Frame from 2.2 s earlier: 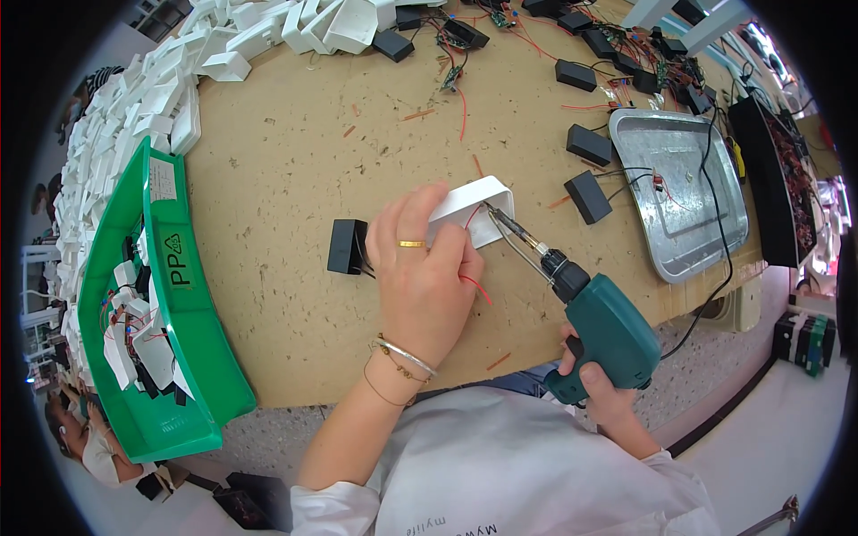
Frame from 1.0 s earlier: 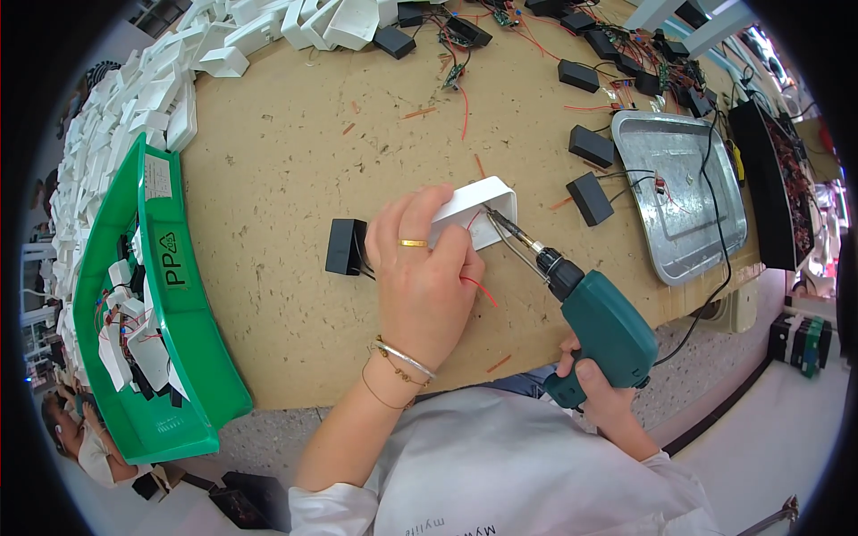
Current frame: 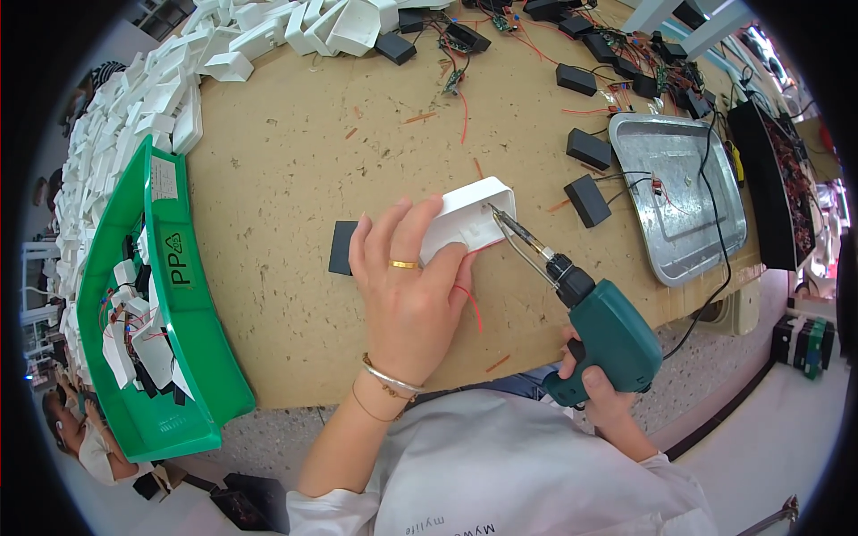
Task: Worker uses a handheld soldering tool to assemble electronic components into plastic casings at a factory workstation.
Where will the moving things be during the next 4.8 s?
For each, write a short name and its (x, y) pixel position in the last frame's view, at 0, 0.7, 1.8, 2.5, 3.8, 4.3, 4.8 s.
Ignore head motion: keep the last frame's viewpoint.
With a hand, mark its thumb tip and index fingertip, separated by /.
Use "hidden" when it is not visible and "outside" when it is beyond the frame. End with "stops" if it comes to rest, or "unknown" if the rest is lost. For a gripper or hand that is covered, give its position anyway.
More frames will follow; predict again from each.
left hand: (461, 261)/(452, 251) (451, 240)/(446, 240) (449, 242)/(454, 238) (449, 240)/(452, 237) (472, 232)/(463, 224) (470, 240)/(468, 236) (470, 235)/(466, 220)

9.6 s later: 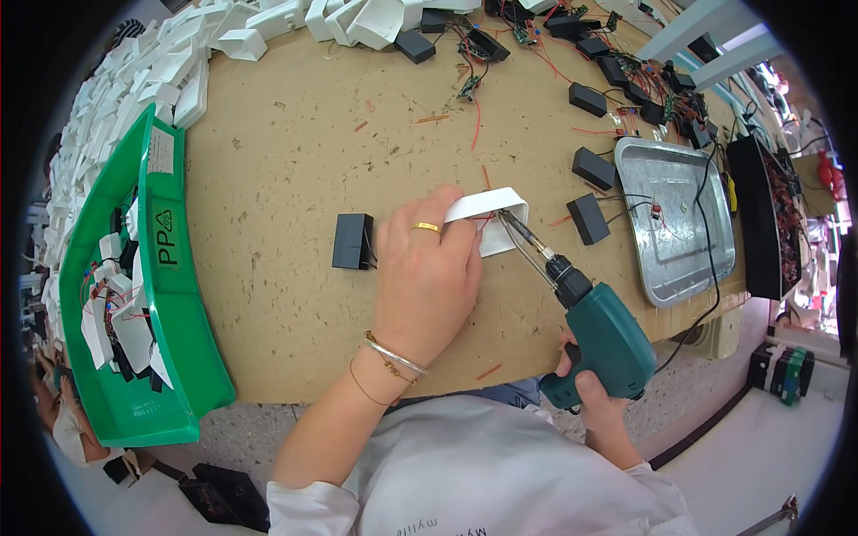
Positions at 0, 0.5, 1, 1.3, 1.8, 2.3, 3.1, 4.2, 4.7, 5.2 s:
teal soldering gun: (606, 335) (607, 334) (608, 333) (611, 333) (612, 338) (638, 347) (634, 332) (615, 343) (609, 340) (607, 341)
white plastic casing: (483, 222) (487, 222) (487, 222) (487, 222) (487, 223) (482, 228) (70, 221) (77, 295) stops
black box with wired circuit board: (353, 241) (352, 240) (352, 241) (352, 241) (352, 242) (354, 244) (170, 257) hidden hidden hidden
white plastic casing: hidden hidden hidden hidden hidden hidden hidden (314, 60) (318, 239) (417, 238)
right hand: (580, 377)/(570, 328) (579, 373)/(573, 335) (582, 371)/(573, 334) (584, 372)/(576, 334) (586, 379)/(577, 337) (617, 390)/(592, 345) (622, 372)/(595, 328) (593, 380)/(571, 334) (594, 379)/(570, 330) (587, 380)/(560, 334)

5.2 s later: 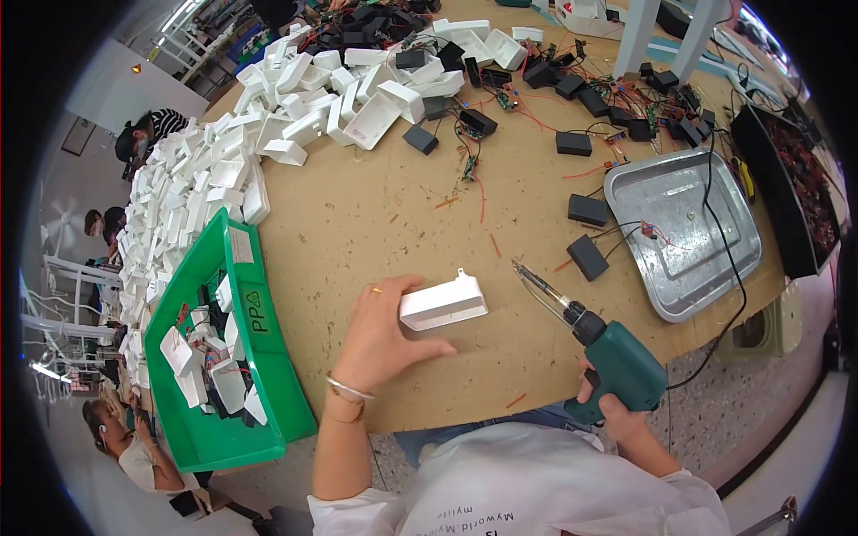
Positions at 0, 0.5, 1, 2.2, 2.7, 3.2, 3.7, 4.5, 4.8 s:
teal soldering gun: (622, 363) (619, 366) (622, 356) (632, 348) (624, 349) (632, 351) (632, 352) (634, 348) (640, 374)
white plastic casing: (442, 303) (462, 307) (462, 307) (462, 307) (462, 307) (480, 300) (488, 315) (475, 316) (493, 316)
black box with wired circuit board: (421, 138) (420, 147) (400, 256) (385, 293) (379, 320) (399, 394) (388, 373) (382, 368) (391, 377)
left hand: (428, 317)/(412, 293) (434, 157)/(421, 142) (440, 260)/(421, 230) (380, 234)/(409, 243) (376, 262)/(391, 255) (488, 347)/(489, 328) (477, 337)/(488, 325) (478, 327)/(469, 320) (492, 332)/(481, 331)
right hand: (601, 400)/(583, 363) (596, 401)/(582, 366) (601, 393)/(588, 358) (616, 387)/(600, 347) (606, 386)/(591, 352) (613, 391)/(599, 351) (614, 391)/(600, 349) (615, 389)/(603, 347) (621, 415)/(605, 371)

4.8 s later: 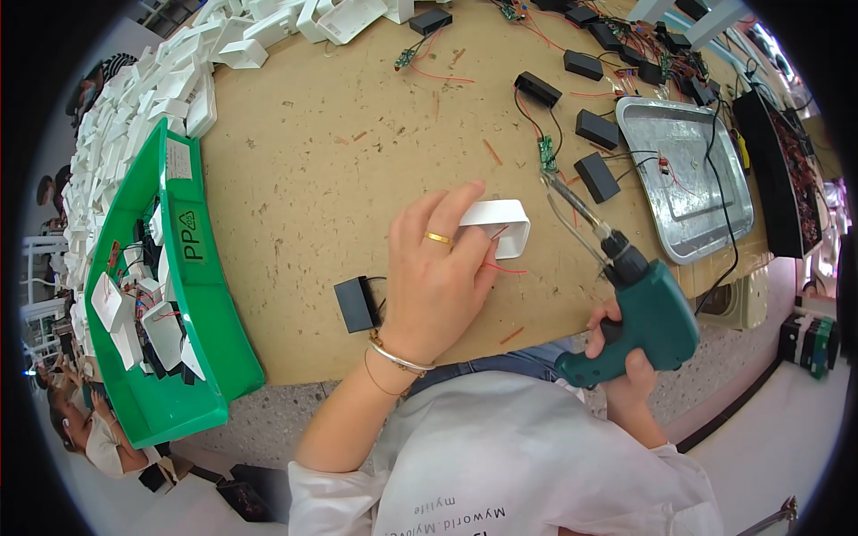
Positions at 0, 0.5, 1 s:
teal soldering gun: (653, 312) (635, 342) (607, 317)
white plastic casing: (487, 229) (473, 203) (475, 202)
left hand: (484, 249)/(474, 246) (466, 231)/(459, 228) (465, 230)/(460, 230)
right hand: (636, 355)/(609, 306) (614, 383)/(591, 326) (578, 352)/(579, 316)

